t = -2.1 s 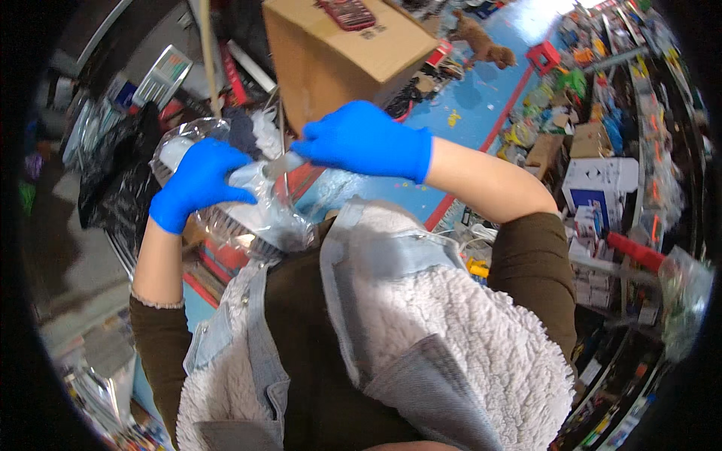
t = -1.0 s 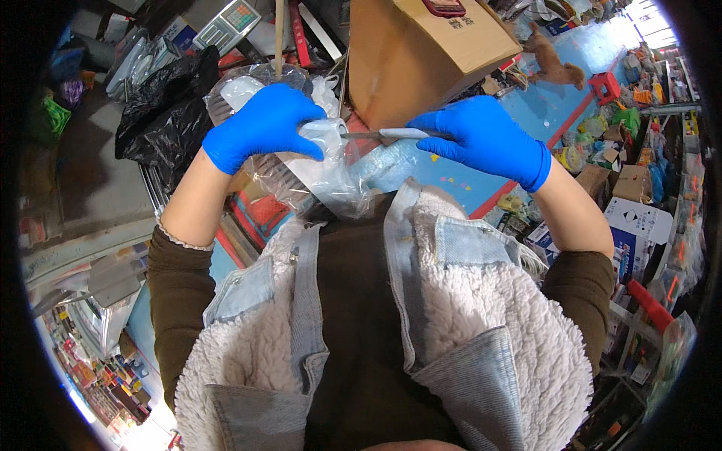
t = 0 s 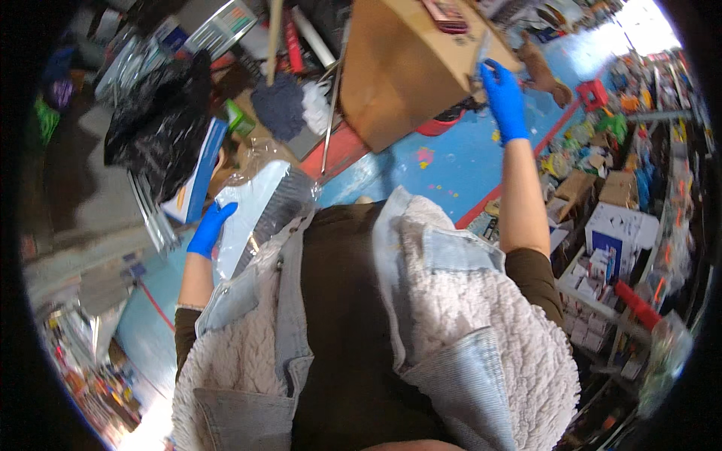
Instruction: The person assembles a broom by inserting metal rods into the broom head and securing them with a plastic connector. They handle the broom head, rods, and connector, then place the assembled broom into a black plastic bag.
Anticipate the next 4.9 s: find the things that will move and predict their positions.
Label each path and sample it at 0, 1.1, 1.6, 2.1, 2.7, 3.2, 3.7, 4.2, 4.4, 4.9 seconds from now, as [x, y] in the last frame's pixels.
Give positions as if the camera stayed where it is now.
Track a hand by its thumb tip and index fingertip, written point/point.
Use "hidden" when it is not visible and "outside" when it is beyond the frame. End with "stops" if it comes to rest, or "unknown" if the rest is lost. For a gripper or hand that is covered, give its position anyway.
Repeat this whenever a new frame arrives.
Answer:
light blue broom head in plastic wrap: [257, 212] [250, 262] [286, 276] [255, 251] [238, 198] [293, 179] [306, 168] [290, 189] [299, 188] [307, 189]
metal broom rod with light blue cap: [334, 107] [334, 107] [321, 64] [285, 63] [430, 97] [509, 161] [525, 158] [559, 203] [562, 193] [568, 199]
left hand: [233, 206]/[233, 195] [246, 271]/[243, 275] [292, 291]/[290, 301] [257, 264]/[255, 267] [235, 212]/[227, 195] [297, 185]/[299, 171] [308, 175]/[310, 160] [296, 197]/[299, 181] [304, 200]/[306, 182] [312, 200]/[315, 183]
right hand: [482, 69]/[488, 63] [330, 75]/[330, 80] [345, 70]/[351, 74] [299, 93]/[297, 93] [461, 0]/outside [674, 252]/[665, 240] [678, 234]/[673, 222] [576, 231]/[571, 198] [580, 197]/[570, 180] [579, 202]/[573, 188]

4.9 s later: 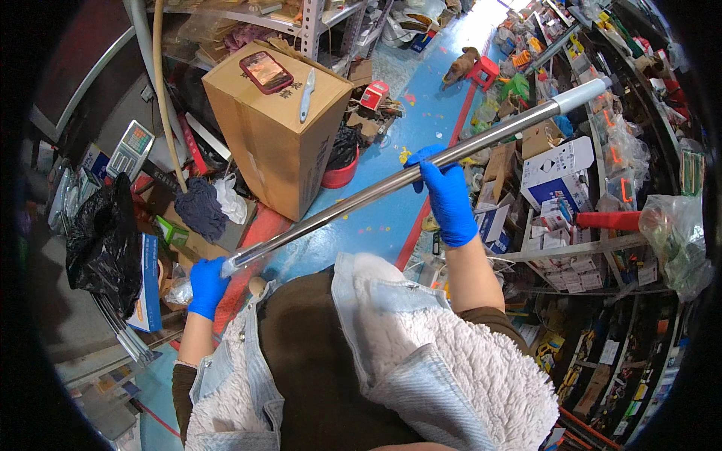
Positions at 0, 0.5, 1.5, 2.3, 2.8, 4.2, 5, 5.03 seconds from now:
light blue broom head in plastic wrap: [220, 271] [219, 285] [162, 249] [97, 169] [60, 228] hidden hidden hidden
metal broom rod with light blue cap: [417, 171] [418, 187] [334, 252] [283, 224] [256, 270] [234, 271] [214, 249] [210, 234]
left hand: [228, 279]/[225, 263] [228, 290]/[225, 274] [168, 247]/[172, 238] [138, 230]/[147, 214] [79, 262]/[76, 234] [54, 318]/[51, 307] unknown
right hand: [421, 166]/[414, 158] [401, 196]/[396, 194] [351, 256]/[356, 260] [296, 242]/[300, 230] [291, 291]/[296, 283] [376, 230]/[372, 218] [367, 231]/[365, 222] [366, 223]/[367, 214]

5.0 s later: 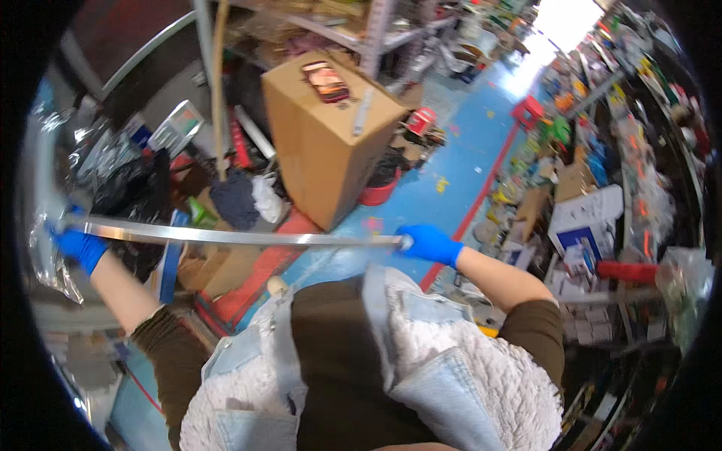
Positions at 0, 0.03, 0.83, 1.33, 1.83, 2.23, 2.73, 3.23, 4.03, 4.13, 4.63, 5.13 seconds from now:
light blue broom head in plastic wrap: [50, 203] [55, 204] [75, 185] [77, 216] [49, 225] [71, 158] [75, 150] [78, 146] hidden hidden hidden hidden
metal broom rod with light blue cap: [248, 238] [248, 223] [252, 248] [276, 238] [248, 292] [245, 239] [177, 183] [120, 261] [115, 272] [115, 271] [123, 278] [123, 278]
left hand: [57, 215]/[61, 199] [61, 210]/[64, 193] [81, 200]/[88, 183] [71, 230]/[76, 210] [57, 259]/[55, 236] [105, 161]/[104, 160] [182, 174]/[185, 179] [117, 239]/[118, 244] [110, 263]/[108, 262] [112, 269]/[108, 265] [118, 276]/[109, 275] [221, 179]/[212, 166]
right hand: [399, 249]/[399, 240] [400, 241]/[402, 233] [387, 282]/[389, 271] [444, 240]/[447, 233] [414, 291]/[413, 285] [404, 274]/[405, 266] [253, 235]/[247, 218] [298, 233]/[295, 224] [304, 240]/[302, 238] [302, 240]/[299, 238] [305, 235]/[304, 232] [211, 164]/[203, 184]

